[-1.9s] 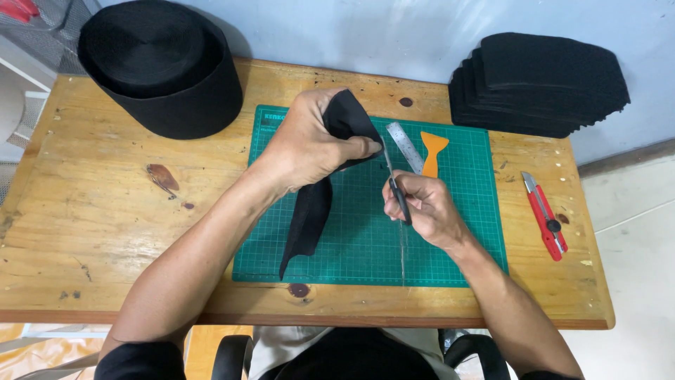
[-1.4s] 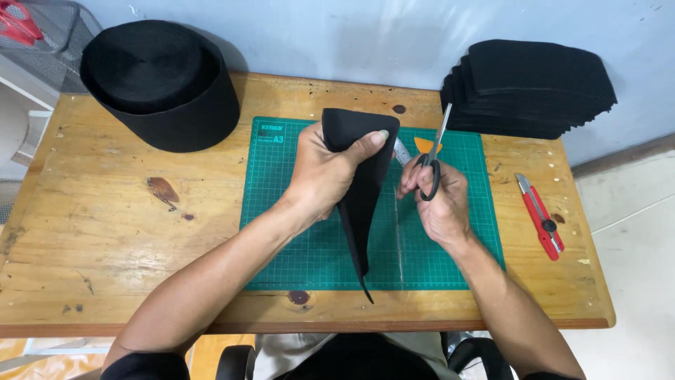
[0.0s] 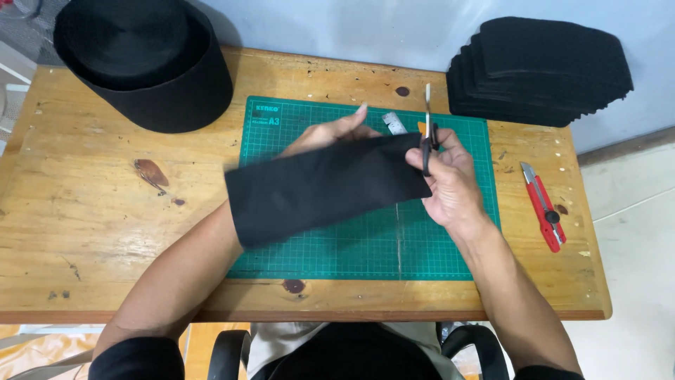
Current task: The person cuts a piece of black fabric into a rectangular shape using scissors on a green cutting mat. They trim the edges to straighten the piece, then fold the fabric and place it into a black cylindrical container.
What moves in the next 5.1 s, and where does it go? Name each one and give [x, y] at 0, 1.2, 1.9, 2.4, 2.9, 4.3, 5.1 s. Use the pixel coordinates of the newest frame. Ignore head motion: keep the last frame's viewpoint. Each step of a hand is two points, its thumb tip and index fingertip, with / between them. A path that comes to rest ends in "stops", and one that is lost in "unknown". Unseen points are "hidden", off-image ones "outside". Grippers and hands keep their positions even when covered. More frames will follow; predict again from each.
black fabric strip: [327, 186] [309, 80] [328, 80] [327, 83] [331, 99] [343, 104] [348, 99]
black-handled scissors: [427, 135] [405, 159] [399, 161] [396, 163] [397, 168] [401, 173] [402, 171]
left hand: [383, 141]/[384, 152] [377, 106]/[360, 102] [382, 116]/[369, 113] [380, 118]/[368, 116] [388, 131]/[371, 131] [391, 138]/[375, 139] [393, 140]/[382, 141]
right hand: [410, 153]/[427, 143] [391, 174]/[395, 186] [384, 174]/[392, 191] [381, 175]/[388, 191] [379, 179]/[381, 196] [385, 189]/[378, 197] [389, 189]/[381, 198]

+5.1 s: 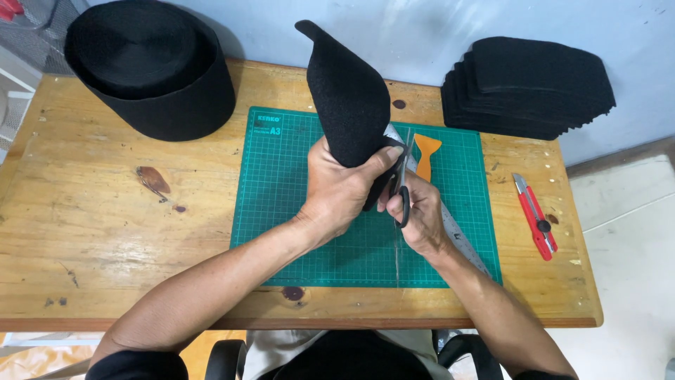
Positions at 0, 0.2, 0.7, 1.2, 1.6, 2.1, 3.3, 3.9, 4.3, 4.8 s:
black fabric strip: [351, 111] [353, 108] [358, 102] [362, 95] [366, 94] [365, 93] [362, 90] stops
left hand: [394, 151]/[383, 151] [393, 151]/[381, 149] [396, 148]/[379, 137] [390, 148]/[374, 136] [396, 145]/[378, 132] [404, 143]/[388, 124] [400, 147]/[388, 124] [383, 151]/[373, 131] [388, 152]/[380, 130] [375, 154]/[366, 134]
right hand: [390, 197]/[380, 206] [391, 197]/[381, 205] [390, 195]/[382, 207] [391, 197]/[384, 206] [394, 199]/[386, 208] [399, 202]/[385, 210] [387, 207]/[386, 220] stops

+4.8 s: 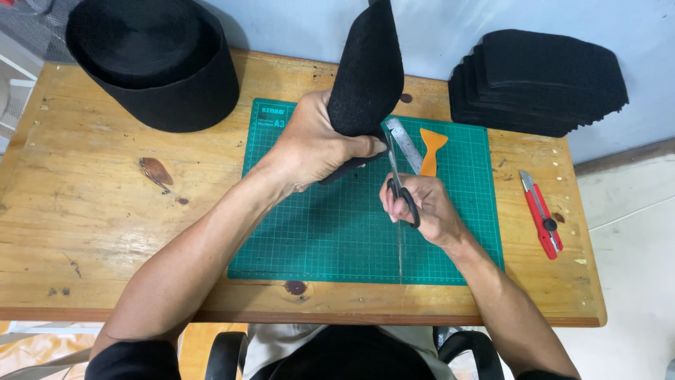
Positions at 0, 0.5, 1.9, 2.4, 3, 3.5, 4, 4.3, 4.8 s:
black fabric strip: [366, 82] [352, 70] [344, 88] [344, 89] [346, 90] [350, 88] stops
black-handled scissors: [397, 179] [421, 164] [405, 168] stops
left hand: [381, 149]/[372, 128] [386, 122]/[370, 109] [400, 132]/[382, 127] [405, 134]/[389, 128] [401, 132]/[385, 132] [403, 135]/[394, 127] [401, 136]/[392, 128] stops
right hand: [389, 203]/[391, 219] [414, 183]/[404, 197] [393, 188]/[388, 201] [389, 187]/[386, 206] [387, 187]/[390, 207] [397, 193]/[392, 207] [396, 193]/[393, 209] [396, 190]/[394, 206] [395, 190]/[392, 201]

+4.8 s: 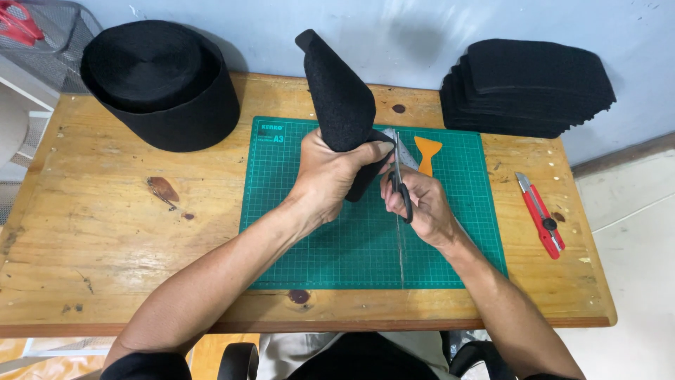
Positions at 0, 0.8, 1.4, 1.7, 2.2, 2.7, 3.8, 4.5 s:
black fabric strip: [343, 103] [346, 100] [347, 96] [348, 96] [349, 96] [348, 94] [348, 93] [332, 85]
black-handled scissors: [399, 176] [398, 175] [397, 177] [397, 178] [399, 179] [397, 180] [395, 182] [417, 169]
left hand: [393, 147]/[381, 142] [383, 147]/[376, 140] [384, 145]/[375, 136] [382, 146]/[371, 136] [379, 149]/[371, 139] [376, 148]/[370, 139] [373, 150]/[367, 137] [366, 131]/[357, 124]
right hand: [388, 196]/[387, 208] [388, 197]/[393, 213] [386, 199]/[393, 215] [391, 196]/[395, 217] [390, 201]/[397, 217] [385, 201]/[399, 217] [382, 202]/[398, 220] [410, 187]/[409, 204]

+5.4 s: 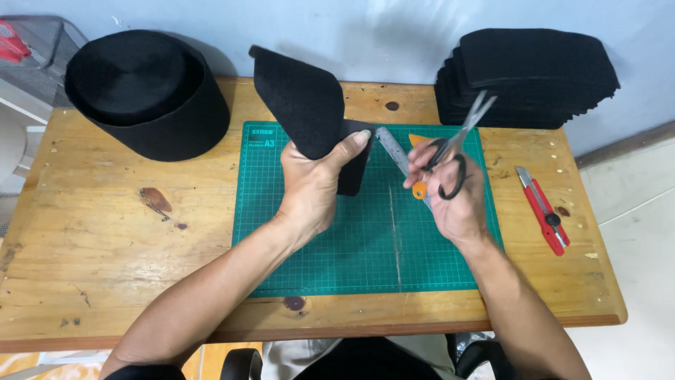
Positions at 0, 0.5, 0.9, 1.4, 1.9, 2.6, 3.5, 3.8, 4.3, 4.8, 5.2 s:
black fabric strip: [308, 110] [299, 118] [301, 119] [312, 120] [316, 118] [313, 119] [311, 121] [317, 121] [312, 120] stops
black-handled scissors: [457, 144] [381, 178] [373, 178] stops
left hand: [368, 135]/[348, 128] [364, 137]/[344, 139] [357, 134]/[343, 144] [361, 148]/[352, 155] stops
right hand: [450, 164]/[421, 162] [364, 189]/[366, 199] [349, 192]/[357, 201] [355, 190]/[354, 199] [360, 188]/[355, 201] [355, 192]/[354, 206] [358, 194]/[354, 203] [360, 192]/[356, 203] [358, 192]/[356, 205] [359, 191]/[359, 203] [355, 195]/[357, 212]

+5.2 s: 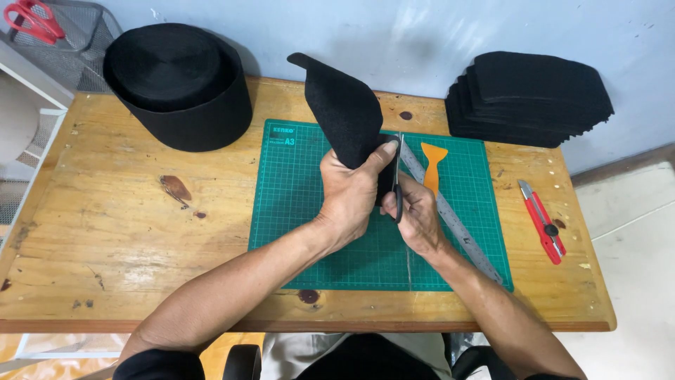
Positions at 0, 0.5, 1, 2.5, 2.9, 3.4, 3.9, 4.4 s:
black fabric strip: [346, 118] [349, 112] [346, 116] [349, 120] [349, 120] [348, 112] [365, 101] [376, 98]
black-handled scissors: [398, 179] [434, 165] [406, 179] [397, 179] [399, 181] [415, 170] [418, 175] [415, 179]
left hand: [396, 147]/[387, 154] [401, 141]/[388, 138] [396, 142]/[383, 141] [403, 146]/[391, 152] [403, 148]/[391, 155] [399, 140]/[385, 137] [405, 142]/[394, 134] [408, 149]/[395, 134]
right hand: [383, 191]/[381, 209] [427, 178]/[410, 191] [393, 195]/[395, 210] [386, 190]/[381, 202] [385, 193]/[379, 205] [397, 181]/[393, 199] [410, 193]/[408, 208] [412, 196]/[408, 210]

